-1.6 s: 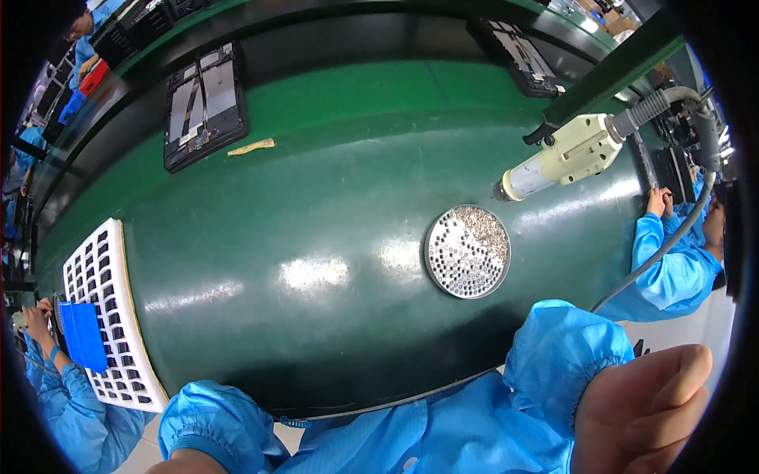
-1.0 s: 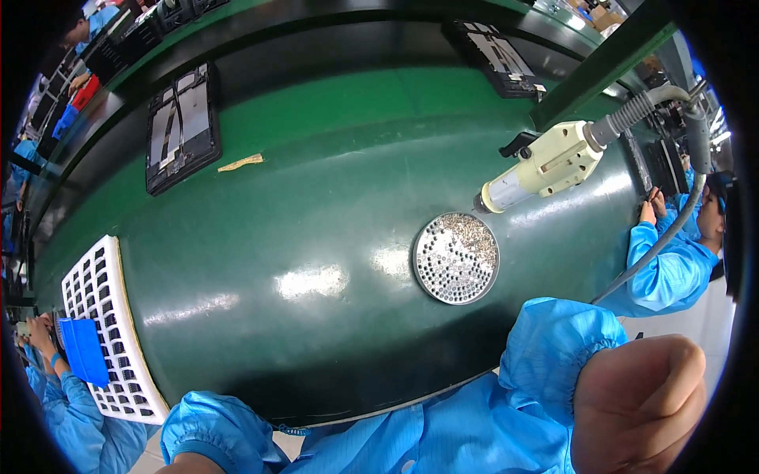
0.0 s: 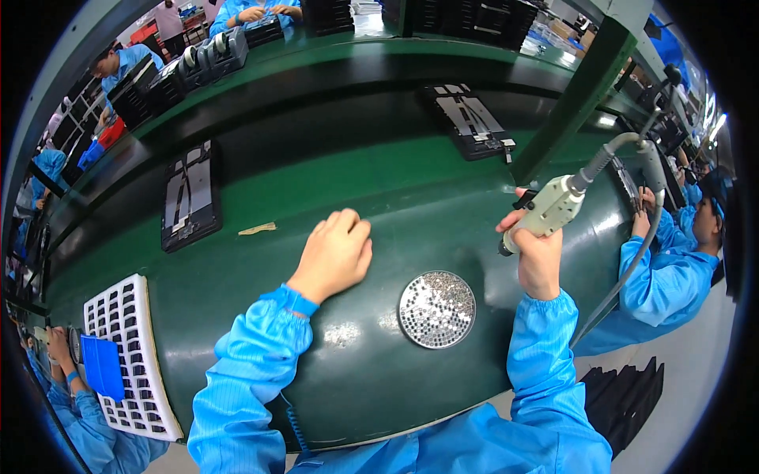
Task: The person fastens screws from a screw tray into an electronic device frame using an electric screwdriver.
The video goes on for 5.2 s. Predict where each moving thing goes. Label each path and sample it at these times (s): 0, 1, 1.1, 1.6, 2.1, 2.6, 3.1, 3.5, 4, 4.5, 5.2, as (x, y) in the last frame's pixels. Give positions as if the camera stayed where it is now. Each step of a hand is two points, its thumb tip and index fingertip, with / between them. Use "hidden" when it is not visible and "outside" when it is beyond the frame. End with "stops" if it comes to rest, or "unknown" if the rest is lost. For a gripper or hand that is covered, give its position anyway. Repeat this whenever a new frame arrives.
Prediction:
cream electric screwdriver: (546, 211) (558, 236) (556, 232) (546, 224) (539, 228) (540, 227) (540, 231) (539, 231) (551, 236) (471, 269) (435, 267)
black and silver tablet frame: (468, 120) (461, 114) (451, 123) (325, 280) (321, 299) (332, 297) (330, 290) (328, 283) stops
left hand: (367, 243)/(366, 230) (439, 154)/(452, 128) (414, 158)/(430, 137) (298, 348)/(298, 328) (319, 374)/(327, 349) (364, 360)/(371, 347) (368, 368)/(374, 355) (367, 369)/(371, 355) (349, 368)/(374, 358) (380, 364)/(396, 349) (388, 365)/(402, 353)
right hand: (511, 231)/(511, 197) (519, 245)/(529, 218) (517, 241)/(526, 215) (512, 230)/(522, 199) (504, 233)/(511, 202) (503, 238)/(510, 206) (502, 239)/(509, 207) (504, 237)/(511, 206) (522, 241)/(527, 206) (474, 294)/(474, 251) (452, 288)/(458, 251)

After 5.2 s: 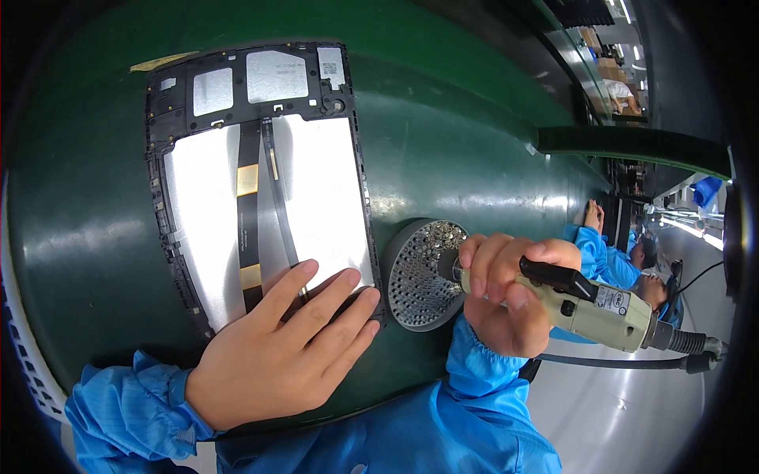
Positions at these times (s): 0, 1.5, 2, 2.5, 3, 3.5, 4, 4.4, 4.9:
cream electric screwdriver: (563, 301) (529, 414) (520, 413) (548, 389) (586, 308) (569, 302) (564, 303) (577, 335) (497, 450)
black and silver tablet frame: (261, 190) (255, 210) (254, 205) (258, 199) (277, 198) (269, 202) (267, 199) (260, 204) (245, 208)
left hand: (340, 349)/(362, 333) (343, 344)/(357, 322) (344, 344)/(357, 321) (328, 346)/(353, 320) (294, 361)/(302, 291) (292, 374)/(298, 293) (319, 361)/(352, 342) (319, 349)/(333, 337) (321, 355)/(332, 338)
right hand: (516, 300)/(544, 245) (453, 408)/(500, 384) (447, 405)/(497, 380) (493, 394)/(539, 357) (532, 295)/(567, 242) (511, 287)/(544, 241) (500, 284)/(534, 246) (539, 331)/(574, 278) (420, 442)/(472, 421)

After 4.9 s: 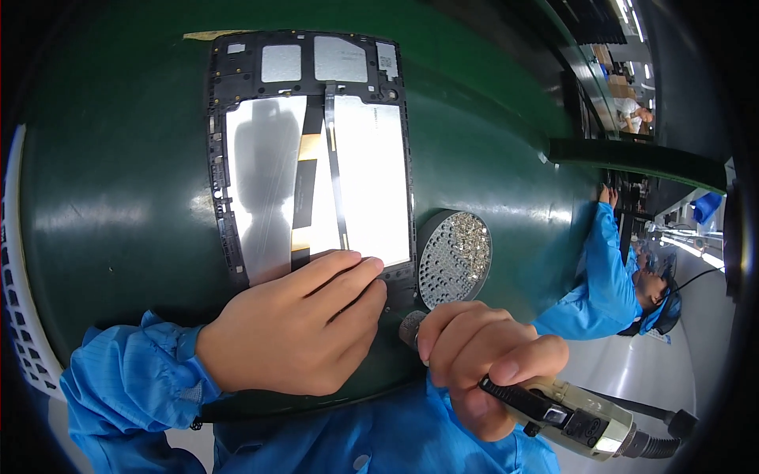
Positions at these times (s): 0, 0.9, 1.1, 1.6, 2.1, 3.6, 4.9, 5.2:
cream electric screwdriver: (534, 398) (519, 399) (525, 398) (603, 298) (591, 293) (589, 256) (582, 268) (580, 268)
black and silver tablet frame: (312, 168) (318, 167) (313, 171) (296, 166) (279, 163) outside stops
left hand: (349, 330)/(361, 313) (356, 323)/(358, 312) (355, 328)/(361, 304) (330, 325)/(345, 314) (319, 327)/(346, 312) (372, 177)/(408, 131) (402, 289)/(429, 223) (403, 287)/(428, 221)
right hand: (459, 400)/(512, 369) (436, 389)/(476, 365) (442, 391)/(488, 363) (582, 287)/(604, 250) (566, 276)/(585, 246) (566, 245)/(583, 210) (530, 253)/(555, 214) (524, 249)/(551, 215)

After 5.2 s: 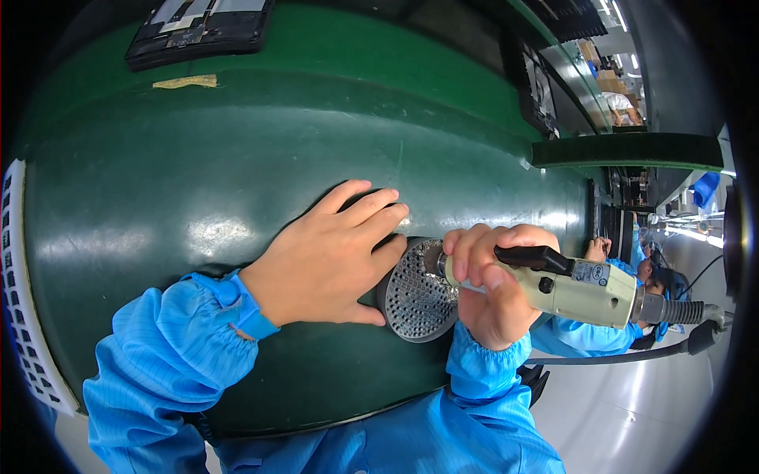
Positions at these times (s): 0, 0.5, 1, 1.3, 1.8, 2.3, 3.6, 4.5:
cream electric screwdriver: (549, 286) (589, 336) (571, 267) (549, 258) (543, 247) (544, 256) (564, 243) (541, 226)
black and silver tablet frame: (536, 90) (536, 90) (536, 90) (536, 90) (536, 90) (536, 90) (536, 90) (504, 56)
left hand: (375, 313)/(396, 246) (373, 314)/(398, 246) (374, 308)/(401, 236) (365, 311)/(394, 237) (366, 295)/(375, 245) (344, 285)/(347, 251) (352, 217)/(351, 180) (450, 89)/(461, 59)
right hand: (484, 270)/(513, 231) (555, 330)/(586, 269) (542, 244)/(555, 231) (527, 242)/(542, 226) (513, 236)/(533, 220) (507, 243)/(530, 229) (526, 238)/(552, 198) (522, 245)/(534, 219)

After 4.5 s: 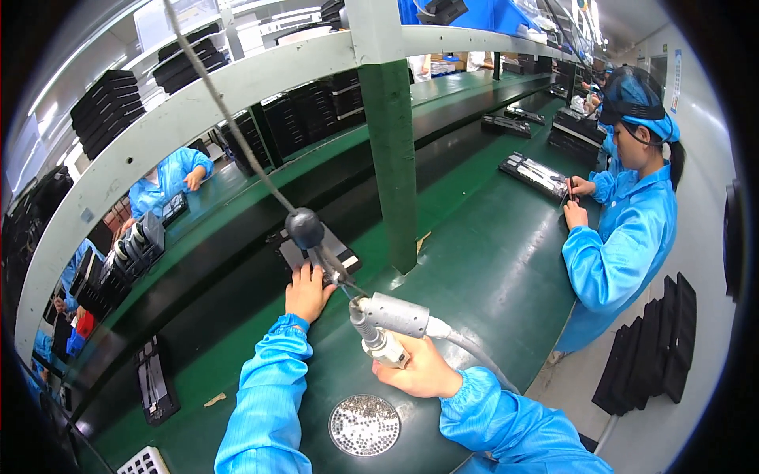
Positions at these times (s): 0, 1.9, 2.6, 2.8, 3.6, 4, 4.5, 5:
cream electric screwdriver: (383, 345) (411, 335) (368, 423) (307, 471) (300, 473) (298, 473) (340, 435) (377, 404)
black and silver tablet frame: (314, 251) (257, 448) (256, 440) (255, 439) (258, 440) (257, 438) (263, 434) (277, 436)
left hand: (332, 289)/(317, 267) outside outside/(331, 462) outside/(333, 461) outside/(329, 468) outside/(327, 467) outside/(333, 461) outside/(343, 473)
right hand: (376, 370)/(369, 350) (389, 354)/(381, 324) (360, 429)/(349, 381) outside/(300, 455) outside/(295, 463) outside/(295, 464) (349, 442)/(329, 410) (382, 413)/(362, 377)

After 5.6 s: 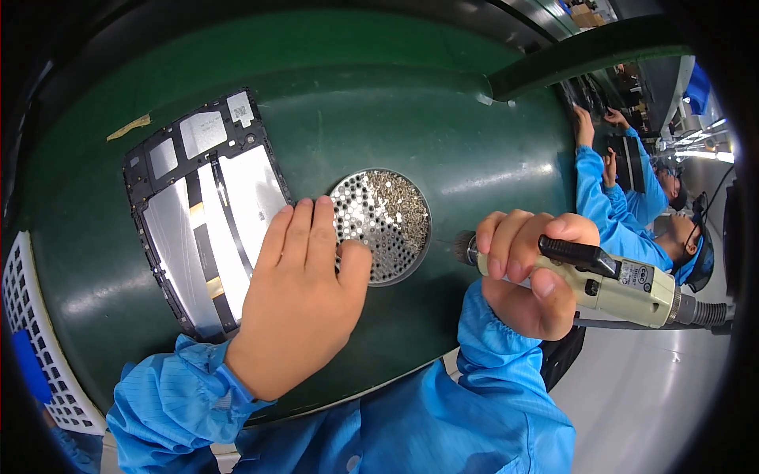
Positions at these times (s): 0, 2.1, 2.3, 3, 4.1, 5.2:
cream electric screwdriver: (587, 277) (377, 442) (373, 440) (385, 440) (512, 208) (517, 210)
black and silver tablet frame: (211, 219) (211, 232) stops
round metal screw tray: (378, 228) (363, 236) stops
left hand: (341, 280)/(337, 255) (294, 358)/(296, 345) (294, 358)/(296, 344) (289, 361)/(290, 346) (278, 344)/(282, 338) (273, 347)/(273, 344)
right hand: (541, 286)/(562, 214) (337, 447)/(336, 410) (328, 430)/(327, 399) (327, 411)/(319, 397) (457, 204)/(477, 176) (465, 202)/(494, 170)

